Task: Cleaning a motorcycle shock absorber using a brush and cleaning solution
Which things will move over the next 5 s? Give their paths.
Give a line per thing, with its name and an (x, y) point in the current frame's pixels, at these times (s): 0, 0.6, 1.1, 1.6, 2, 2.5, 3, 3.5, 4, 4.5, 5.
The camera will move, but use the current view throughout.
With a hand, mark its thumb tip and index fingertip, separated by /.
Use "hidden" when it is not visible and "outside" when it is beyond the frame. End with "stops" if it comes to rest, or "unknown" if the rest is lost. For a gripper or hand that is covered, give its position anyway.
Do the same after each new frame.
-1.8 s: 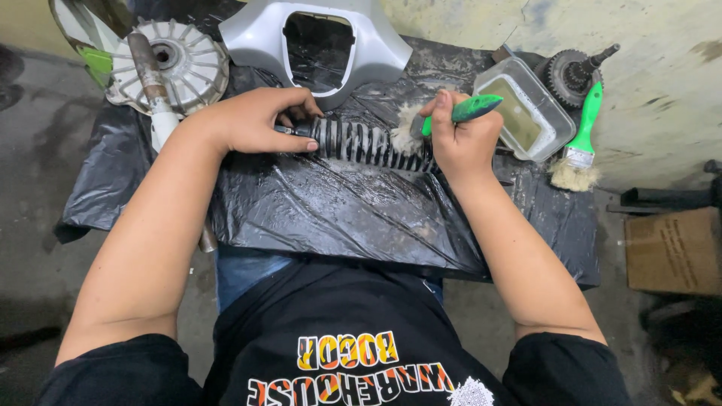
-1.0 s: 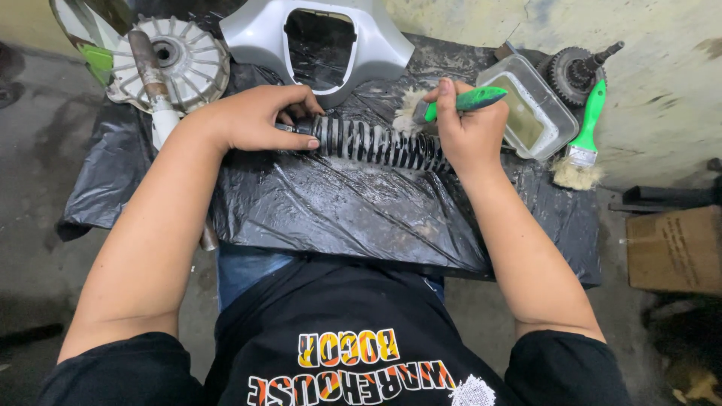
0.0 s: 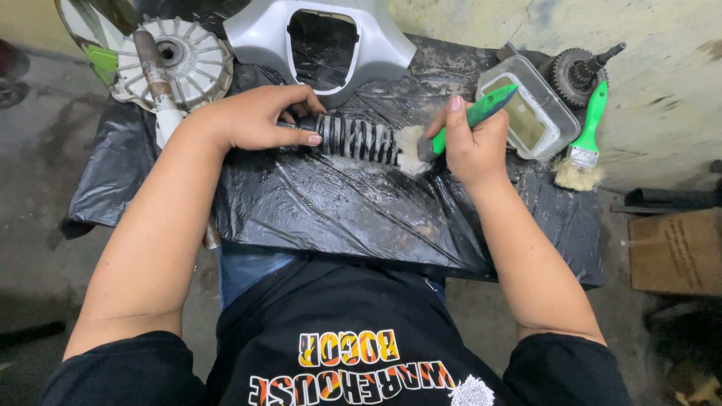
green-handled paintbrush: (453, 129) (437, 139) (454, 120) (486, 105) (430, 131) (487, 111) (581, 89) (550, 93) (529, 89) (550, 91) (587, 81)
right hand: (455, 99)/(428, 135) (430, 118)/(423, 140) (460, 86)/(429, 123) (489, 74)/(467, 114) (419, 115)/(405, 123) (487, 82)/(479, 114) (599, 58)/(565, 77) (549, 73)/(545, 111) (525, 74)/(522, 100) (548, 70)/(536, 106) (612, 54)/(564, 73)

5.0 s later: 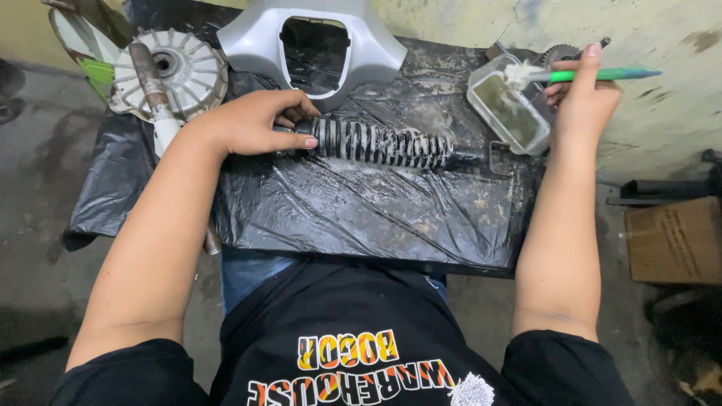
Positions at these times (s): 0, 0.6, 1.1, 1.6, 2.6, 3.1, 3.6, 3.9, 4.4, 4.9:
green-handled paintbrush: (573, 76) (603, 67) (612, 71) (614, 71) (567, 76) (589, 73) (614, 71) (592, 74) (593, 74) (556, 73)
right hand: (596, 48)/(550, 68) (636, 58)/(596, 74) (653, 68)/(601, 82) (655, 68)/(604, 84) (586, 52)/(547, 68) (621, 55)/(578, 64) (655, 61)/(606, 83) (631, 54)/(585, 75) (624, 56)/(583, 68) (571, 58)/(553, 58)

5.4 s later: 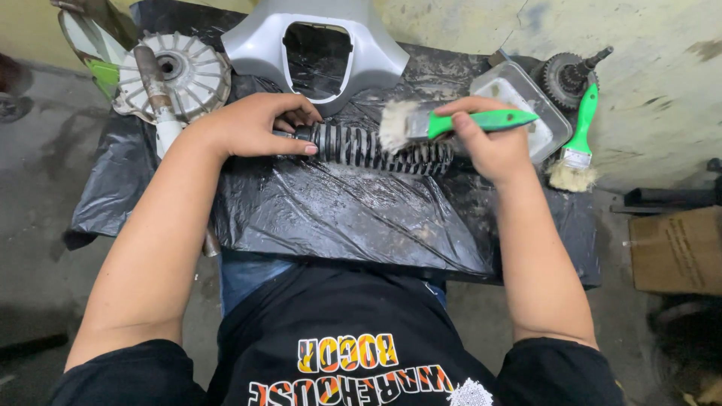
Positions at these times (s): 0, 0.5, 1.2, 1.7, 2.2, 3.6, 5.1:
green-handled paintbrush: (451, 123) (484, 131) (445, 143) (471, 141) (477, 138) (475, 132) (443, 142)
right hand: (453, 114)/(439, 113) (489, 103)/(471, 126) (439, 129)/(435, 144) (470, 117)/(477, 145) (478, 110)/(489, 142) (478, 99)/(487, 142) (443, 125)/(430, 138)

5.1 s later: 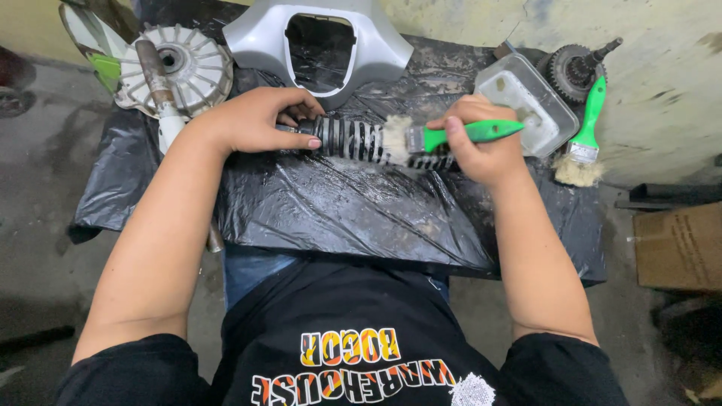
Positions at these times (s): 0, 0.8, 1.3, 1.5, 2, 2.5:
green-handled paintbrush: (447, 135) (501, 112) (490, 119) (487, 127) (487, 147) (475, 153)
left hand: (316, 146)/(318, 115) (317, 146)/(319, 115) (316, 138)/(318, 112) stops
right hand: (448, 118)/(434, 132) (511, 85)/(489, 111) (499, 89)/(477, 114) (493, 100)/(499, 127) (475, 123)/(495, 145) (458, 137)/(472, 147)

